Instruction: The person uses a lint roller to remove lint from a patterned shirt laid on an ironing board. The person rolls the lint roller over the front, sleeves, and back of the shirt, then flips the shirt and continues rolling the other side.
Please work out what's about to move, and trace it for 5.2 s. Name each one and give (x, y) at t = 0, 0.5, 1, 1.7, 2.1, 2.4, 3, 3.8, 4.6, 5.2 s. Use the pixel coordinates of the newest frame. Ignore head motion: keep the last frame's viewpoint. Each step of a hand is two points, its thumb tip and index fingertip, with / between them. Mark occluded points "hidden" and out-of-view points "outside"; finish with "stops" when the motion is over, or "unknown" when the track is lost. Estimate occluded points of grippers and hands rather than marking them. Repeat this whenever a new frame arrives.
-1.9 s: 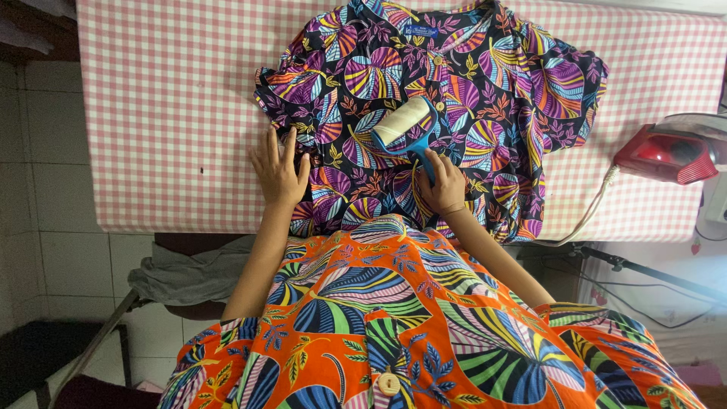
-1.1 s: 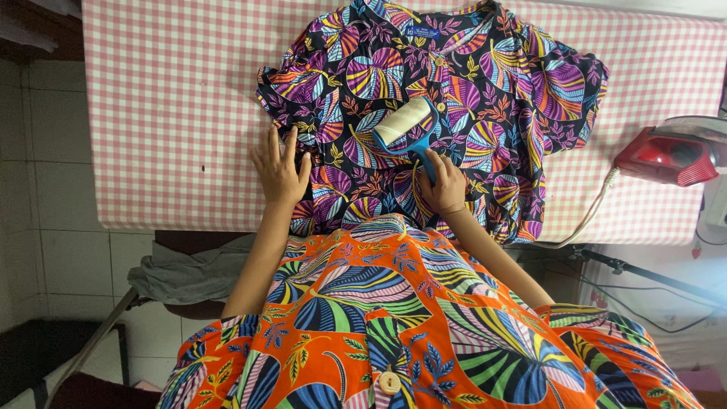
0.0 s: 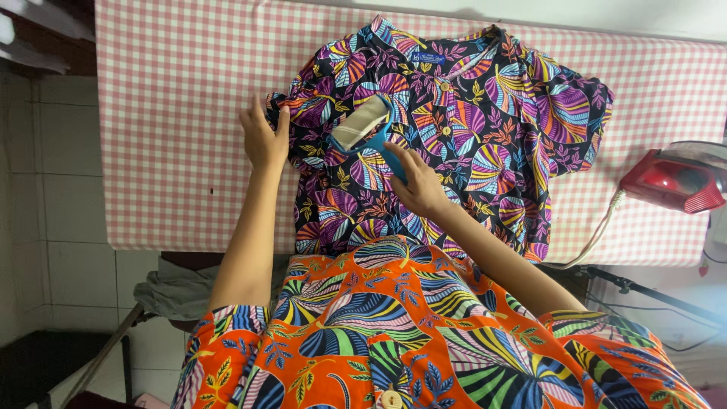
blue lint roller: (370, 134) (340, 115) (353, 138) (342, 137) (302, 92) (338, 146) (323, 133) (354, 172) (360, 164) (359, 119)
left hand: (288, 109)/(255, 93) (289, 97)/(278, 92) (291, 134)/(282, 132) (249, 87)/(247, 90) (239, 88)/(229, 73) (247, 82)/(225, 69) (268, 110)/(268, 97) (253, 100)/(255, 106) (249, 99)/(251, 100) (252, 99)/(257, 102)
right hand: (394, 178)/(389, 142) (362, 157)/(357, 120) (368, 174)/(361, 136) (354, 174)/(349, 136) (316, 144)/(314, 99) (348, 181)/(341, 144) (332, 171)/(328, 131) (360, 194)/(346, 168) (363, 185)/(358, 159) (362, 148)/(360, 118)

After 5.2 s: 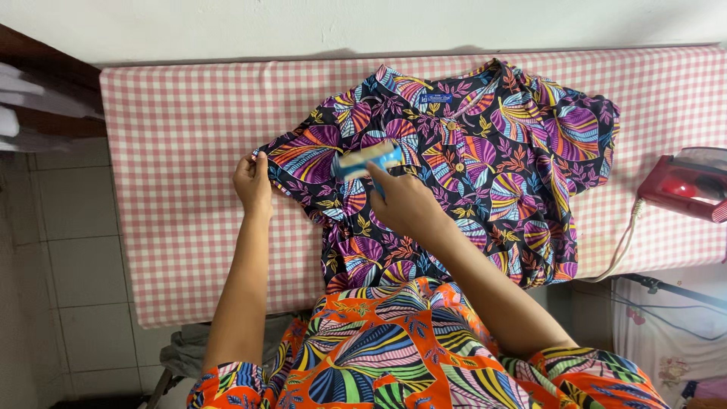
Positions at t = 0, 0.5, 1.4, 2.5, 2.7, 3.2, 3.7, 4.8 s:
blue lint roller: (370, 166) (370, 113) (384, 156) (411, 112) (413, 114) (413, 128) (438, 186) (463, 122)
left hand: (261, 154)/(265, 155) (260, 151)/(265, 152) (295, 159)/(272, 142) (339, 177)/(323, 153) (339, 177)/(323, 152) (372, 177)/(357, 153) (375, 181)/(363, 154) (389, 169)/(373, 145)
right hand: (377, 193)/(371, 164) (369, 152)/(371, 118) (384, 184)/(386, 156) (413, 149)/(417, 117) (415, 159)/(418, 124) (417, 166)/(420, 134) (448, 210)/(442, 180) (474, 159)/(477, 129)

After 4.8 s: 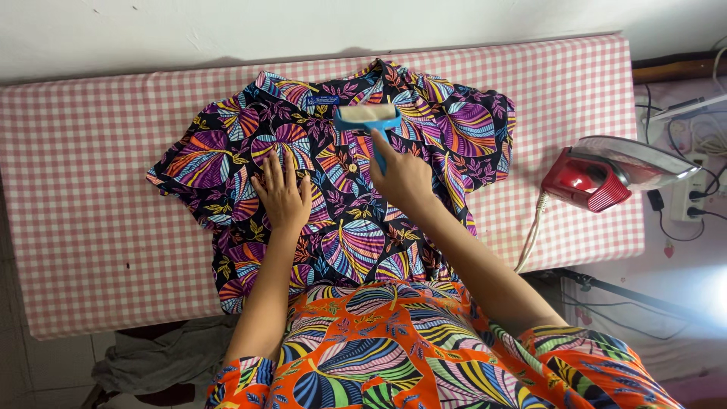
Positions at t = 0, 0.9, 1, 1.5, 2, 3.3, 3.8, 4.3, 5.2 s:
blue lint roller: (370, 125) (383, 107) (392, 132) (386, 104) (385, 120) (382, 117) (405, 174) (406, 105) (460, 128)
right hand: (372, 163)/(374, 132) (391, 152)/(390, 115) (402, 170)/(398, 138) (391, 164)/(394, 119) (466, 121)/(482, 86) (373, 182)/(397, 134) (415, 207)/(411, 171) (406, 149)/(414, 112) (505, 151)/(486, 122)

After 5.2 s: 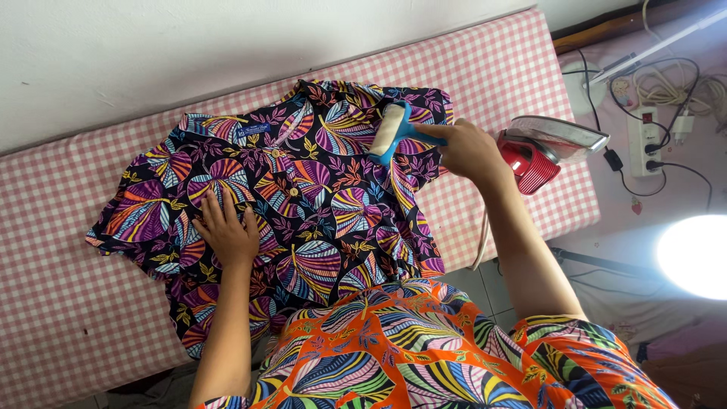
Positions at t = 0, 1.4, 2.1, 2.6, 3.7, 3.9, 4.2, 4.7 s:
blue lint roller: (399, 133) (428, 122) (426, 134) (426, 159) (365, 134) (353, 111) (366, 179) (353, 136)
right hand: (442, 149)/(417, 125) (466, 134)/(446, 111) (455, 165)/(443, 133) (445, 187)/(440, 155) (377, 170)/(377, 139) (356, 163)/(361, 126) (369, 218)/(370, 184) (358, 192)/(360, 155)

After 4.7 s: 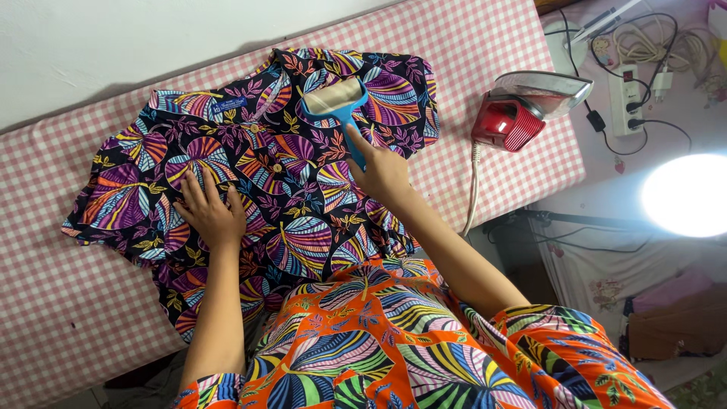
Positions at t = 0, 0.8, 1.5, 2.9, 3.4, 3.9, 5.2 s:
blue lint roller: (340, 108) (356, 152) (320, 109) (271, 139) (291, 231) (247, 150) (229, 255)
left hand: (231, 188)/(204, 170) (230, 193)/(204, 175) (243, 208)/(214, 187) (200, 239)/(166, 225) (195, 246)/(162, 231) (195, 249)/(164, 236) (169, 260)/(156, 242)
right hand: (348, 163)/(348, 124) (367, 202)/(367, 165) (318, 167)/(321, 120) (287, 200)/(281, 156) (301, 282)/(293, 238) (257, 210)/(255, 162) (243, 310)/(234, 261)

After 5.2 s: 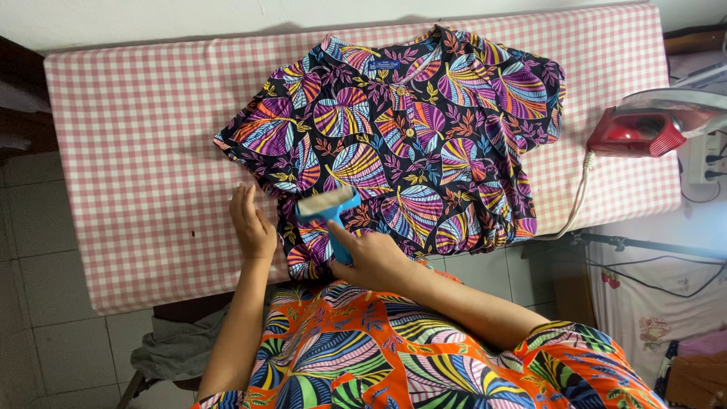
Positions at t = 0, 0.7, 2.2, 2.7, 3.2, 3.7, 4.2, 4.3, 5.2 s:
blue lint roller: (331, 212) (329, 259) (330, 236) (354, 268) (347, 191) (368, 179) (388, 225) (393, 236) (418, 238)
left hand: (256, 206)/(251, 186) (256, 210)/(252, 189) (287, 258)/(279, 269) (284, 220)/(284, 211) (305, 226)/(291, 203) (306, 226)/(290, 202) (305, 223)/(290, 199) (306, 223)/(289, 199) (354, 202)/(336, 175)
right hand: (334, 266)/(333, 220) (334, 303)/(328, 261) (335, 276)/(334, 237) (356, 304)/(360, 267) (352, 245)/(355, 204) (366, 218)/(374, 182) (392, 257)/(393, 225) (397, 263)/(397, 233) (422, 266)/(420, 237)

